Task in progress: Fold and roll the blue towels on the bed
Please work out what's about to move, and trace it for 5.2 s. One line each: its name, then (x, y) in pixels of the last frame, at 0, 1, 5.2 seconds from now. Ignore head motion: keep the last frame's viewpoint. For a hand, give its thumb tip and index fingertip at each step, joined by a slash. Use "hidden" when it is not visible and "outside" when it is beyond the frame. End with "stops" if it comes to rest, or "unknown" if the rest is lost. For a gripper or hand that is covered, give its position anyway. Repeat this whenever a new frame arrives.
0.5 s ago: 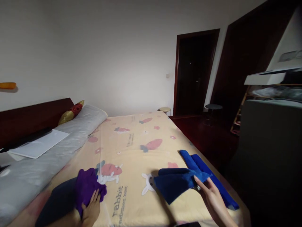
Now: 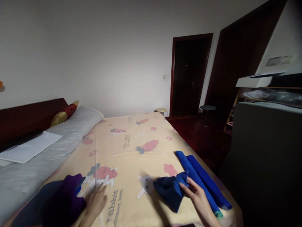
blue towel: (172, 190) (157, 203) (141, 194)
right hand: (180, 185)/(180, 181) (185, 187)/(185, 184) (194, 201)/(203, 210)

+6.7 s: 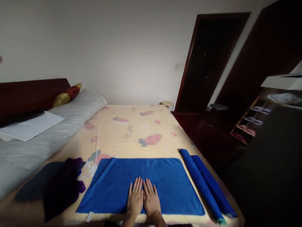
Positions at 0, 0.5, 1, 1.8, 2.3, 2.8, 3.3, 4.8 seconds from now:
left hand: (141, 192)/(144, 181) (96, 201)/(94, 190) (135, 187)/(137, 176) (107, 167)/(106, 160) (133, 165)/(133, 157) (109, 167)/(107, 160) (99, 186)/(101, 176) (139, 161)/(140, 161)
right hand: (143, 192)/(142, 182) (181, 201)/(184, 189) (144, 191)/(143, 180) (172, 169)/(174, 162) (153, 168)/(154, 161) (173, 168)/(175, 161) (178, 184)/(181, 174) unknown

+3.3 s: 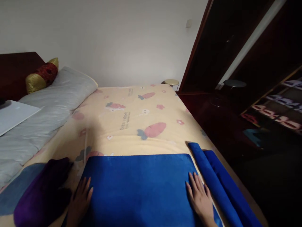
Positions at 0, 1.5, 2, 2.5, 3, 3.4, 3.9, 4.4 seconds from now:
blue towel: (141, 190) (140, 187) (142, 185) outside outside outside outside outside
left hand: (90, 192)/(92, 179) (137, 157)/(138, 157) (135, 152)/(136, 152) (98, 165)/(98, 168) outside outside outside outside

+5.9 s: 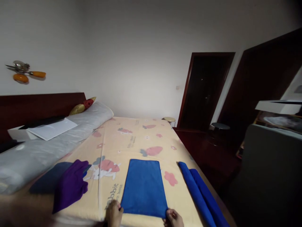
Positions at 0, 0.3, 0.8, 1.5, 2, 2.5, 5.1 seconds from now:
left hand: (118, 207)/(121, 209) (114, 209)/(117, 208) (137, 209)/(138, 196) (139, 205)/(141, 192) (142, 184)/(144, 176) (137, 166)/(135, 160) (118, 209)/(122, 208)
right hand: (166, 208)/(166, 215) (167, 214)/(169, 220) (143, 211)/(144, 200) (145, 205)/(146, 194) (144, 188)/(143, 180) (153, 170)/(155, 165) (169, 216)/(169, 216)

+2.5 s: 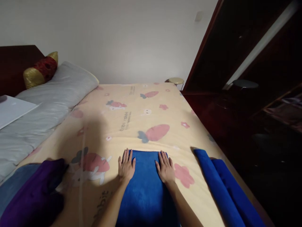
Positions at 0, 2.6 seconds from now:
blue towel: (146, 188) (145, 196)
left hand: (133, 159)/(131, 150) (110, 226)/(115, 223)
right hand: (156, 162)/(159, 153) outside

